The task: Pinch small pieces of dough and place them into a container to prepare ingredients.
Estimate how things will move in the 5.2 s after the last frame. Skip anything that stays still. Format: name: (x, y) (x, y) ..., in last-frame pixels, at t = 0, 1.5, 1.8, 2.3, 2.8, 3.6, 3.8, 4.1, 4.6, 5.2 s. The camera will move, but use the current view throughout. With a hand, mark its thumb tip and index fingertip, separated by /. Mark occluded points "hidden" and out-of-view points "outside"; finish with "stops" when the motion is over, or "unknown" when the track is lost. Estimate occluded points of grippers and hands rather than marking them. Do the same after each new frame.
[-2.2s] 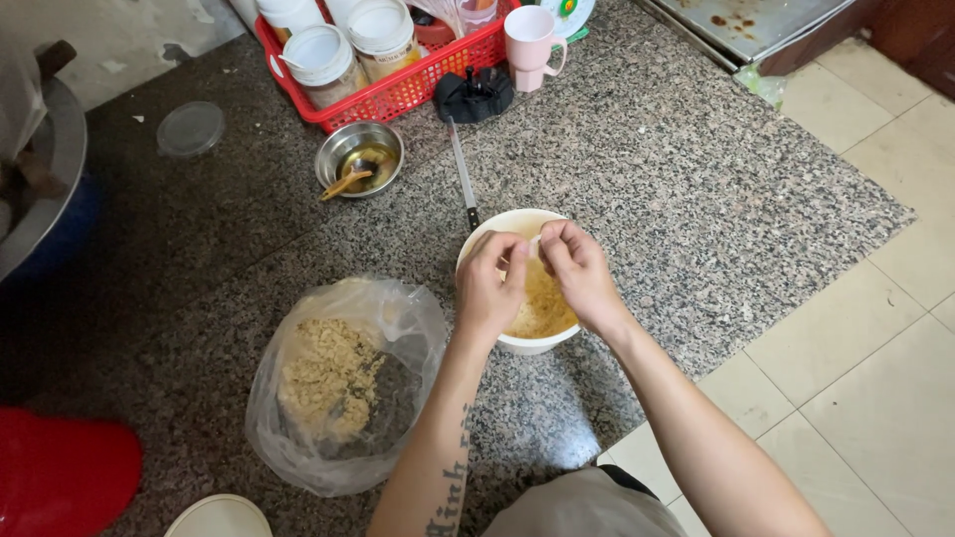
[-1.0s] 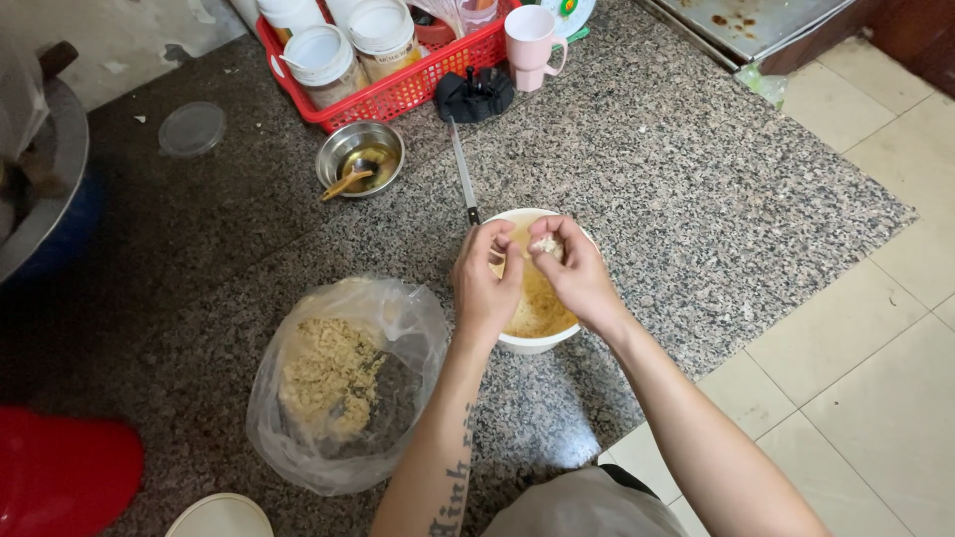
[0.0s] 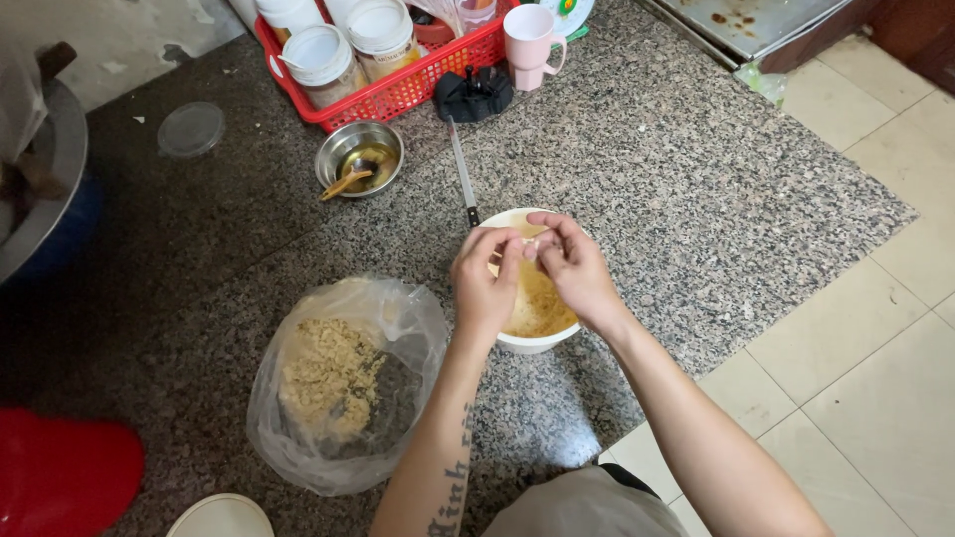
small pale piece of dough: (530, 245) (524, 236) (534, 241) (531, 241) (534, 245) (528, 245) (517, 240) (508, 244) (526, 236) (525, 235)
left hand: (516, 240)/(519, 236) (493, 234)/(499, 238) (524, 239)/(516, 227) (523, 246)/(522, 245) (517, 244)/(515, 243) (519, 244)/(518, 243) (503, 236)/(506, 235) (500, 238)/(502, 235) (518, 245)/(517, 250) (520, 244)/(518, 249)
right hand: (543, 246)/(530, 215) (549, 233)/(543, 237) (544, 240)/(535, 236) (535, 248)/(529, 220) (541, 251)/(533, 216) (537, 246)/(520, 221) (546, 241)/(531, 223) (522, 248)/(514, 269) (526, 242)/(525, 244) (525, 244)/(526, 245)

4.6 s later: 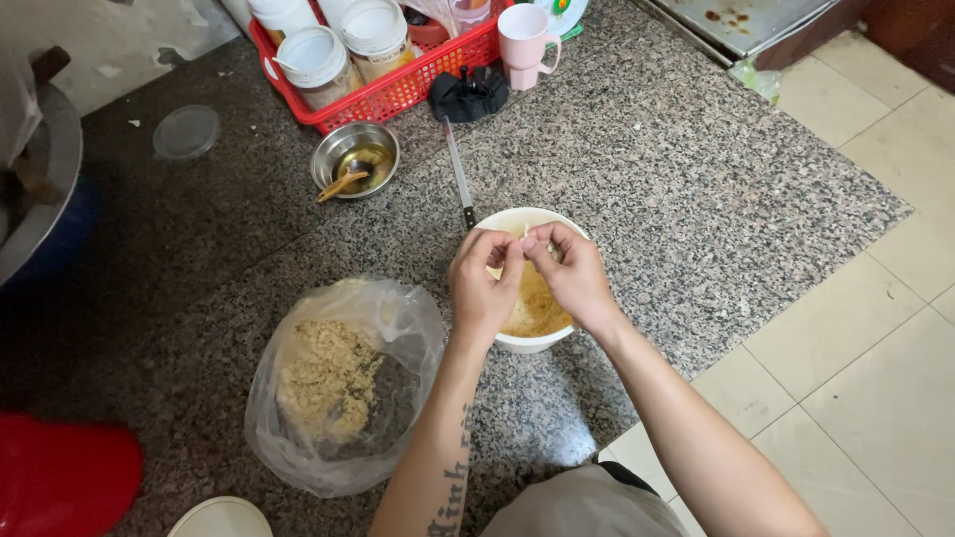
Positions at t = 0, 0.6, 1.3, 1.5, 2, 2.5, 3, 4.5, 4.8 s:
left hand: (516, 243)/(515, 248) (518, 242)/(516, 248) (492, 234)/(491, 234) (518, 241)/(515, 241) (522, 244)/(520, 245) (490, 238)/(495, 239) (507, 244)/(506, 243) stops
right hand: (524, 240)/(523, 243) (523, 242)/(524, 243) (545, 226)/(539, 229) (530, 235)/(527, 244) (529, 233)/(526, 242) (541, 233)/(533, 238) (535, 244)/(529, 246) (539, 232)/(531, 240) (534, 225)/(531, 233)

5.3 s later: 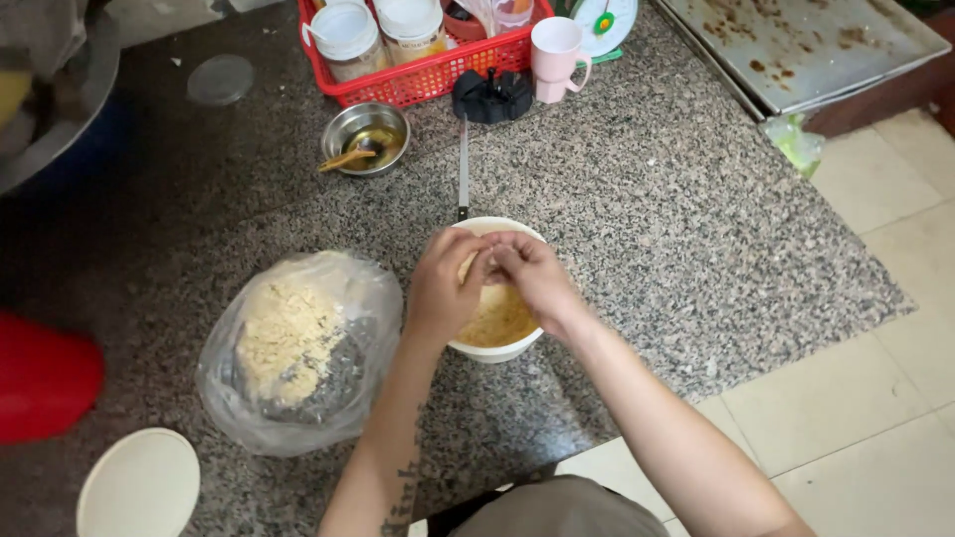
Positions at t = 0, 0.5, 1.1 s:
left hand: (484, 251)/(485, 249) (480, 245)/(483, 246) (476, 239)/(481, 230)
right hand: (496, 248)/(485, 239) (489, 253)/(485, 256) (511, 242)/(505, 246)

